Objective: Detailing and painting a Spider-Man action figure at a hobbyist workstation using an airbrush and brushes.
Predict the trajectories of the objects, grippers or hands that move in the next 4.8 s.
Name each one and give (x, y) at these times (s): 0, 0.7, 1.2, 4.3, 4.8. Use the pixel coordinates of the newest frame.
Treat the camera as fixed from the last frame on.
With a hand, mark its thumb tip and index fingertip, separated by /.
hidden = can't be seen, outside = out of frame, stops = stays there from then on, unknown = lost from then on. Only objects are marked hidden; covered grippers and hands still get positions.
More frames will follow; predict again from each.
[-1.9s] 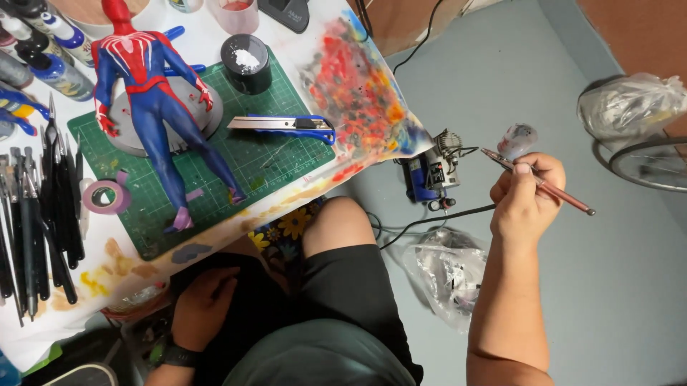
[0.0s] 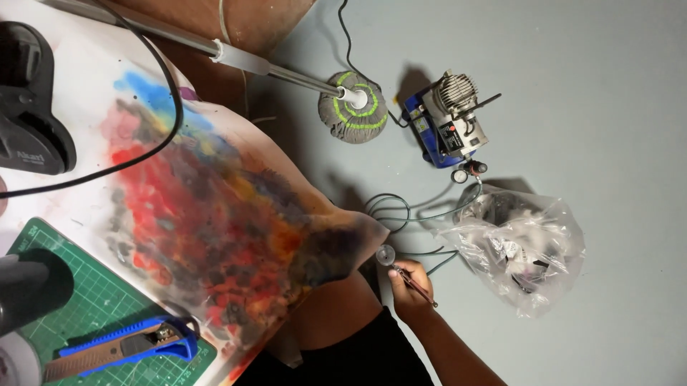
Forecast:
airbrush with red handle and clear cup: (406, 278) (406, 279) (416, 312) (310, 381) outside
mop with metal pole and grey-green head: (242, 59) (242, 59) (242, 59) (340, 35) (449, 219)
right hand: (394, 272)/(395, 267) (392, 269)/(394, 267) (405, 312)/(409, 293) outside (497, 182)/(465, 124)

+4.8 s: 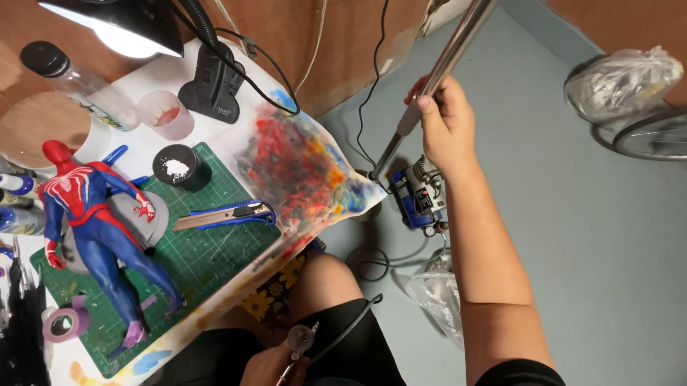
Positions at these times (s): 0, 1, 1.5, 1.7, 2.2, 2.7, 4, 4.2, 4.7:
airbrush with red handle and clear cup: (294, 356) hidden hidden hidden (313, 314) (384, 343) (392, 341) (388, 338) (382, 339)
mop with metal pole and grey-green head: (411, 116) (385, 134) (356, 118) (357, 119) (359, 131) stops
right hand: (423, 94)/(418, 92) (377, 130)/(382, 125) (348, 110)/(354, 103) (351, 116)/(363, 102) (406, 271)/(405, 267) (383, 347)/(383, 333) (389, 347)/(387, 327) (387, 343)/(386, 331) (381, 346)/(382, 329)

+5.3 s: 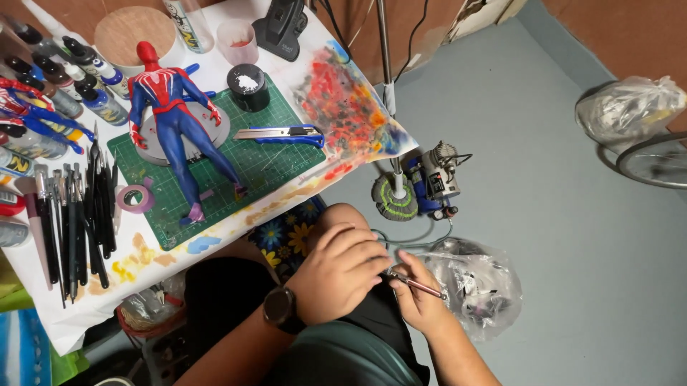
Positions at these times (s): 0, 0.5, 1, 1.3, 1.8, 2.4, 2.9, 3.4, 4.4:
airbrush with red handle and clear cup: (399, 278) (400, 288) (399, 288) (402, 288) (404, 281) (402, 276) (398, 278) (401, 268) (398, 262)
left hand: (382, 275)/(390, 262) (391, 272)/(388, 273) (387, 272)/(388, 276) (394, 274)/(391, 277) (395, 271)/(391, 277) (394, 266)/(394, 270) (386, 267)/(388, 269) (378, 261)/(382, 246) (340, 222)/(374, 225)
right hand: (394, 283)/(398, 255) (395, 291)/(397, 283) (394, 290)/(394, 282) (398, 289)/(399, 282) (401, 285)/(401, 274) (397, 280)/(397, 277) (394, 279)/(392, 282) (397, 269)/(403, 269) (397, 267)/(398, 254)

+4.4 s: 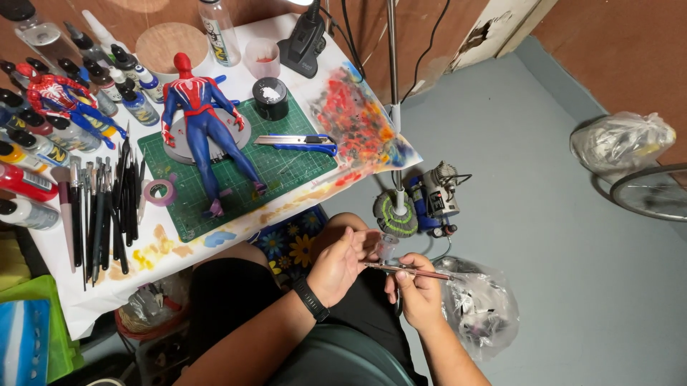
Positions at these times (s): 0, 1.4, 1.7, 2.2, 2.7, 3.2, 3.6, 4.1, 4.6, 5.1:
airbrush with red handle and clear cup: (401, 269) (401, 271) (400, 275) (403, 274) (403, 274) (406, 276) (406, 274) (399, 284) stops
left hand: (349, 228)/(381, 233) (363, 240)/(392, 248) (354, 235)/(381, 241) (349, 233)/(376, 238) (360, 241)/(381, 245) (385, 269)/(386, 265) (386, 272)/(386, 275) (351, 232)/(376, 242) (337, 224)/(380, 237) (338, 225)/(380, 237)
right hand: (401, 273)/(402, 262) (392, 271)/(391, 270) (392, 271)/(390, 272) (395, 271)/(393, 270) (396, 272)/(395, 269) (399, 270)/(398, 269) (400, 272)/(402, 271) (393, 286)/(393, 274) (385, 286)/(385, 278) (388, 286)/(386, 276)

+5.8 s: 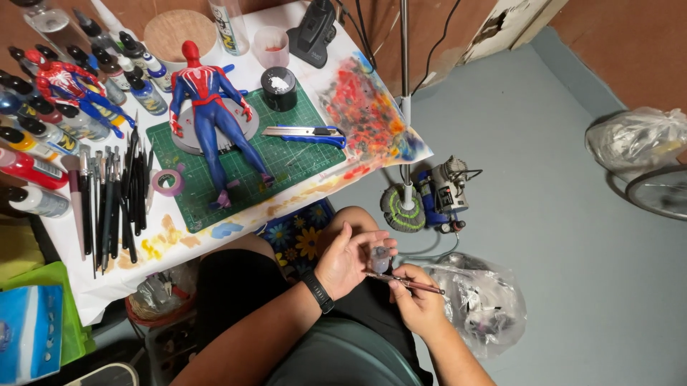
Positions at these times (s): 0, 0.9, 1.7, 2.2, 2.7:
left hand: (347, 221)/(388, 234) (385, 269)/(386, 266) (393, 274)/(386, 276) (394, 260)/(393, 253) (395, 260)/(388, 267)
right hand: (393, 281)/(394, 274) (400, 270)/(400, 268) (394, 278)/(395, 275) (403, 286)/(404, 262) (403, 270)/(401, 264)

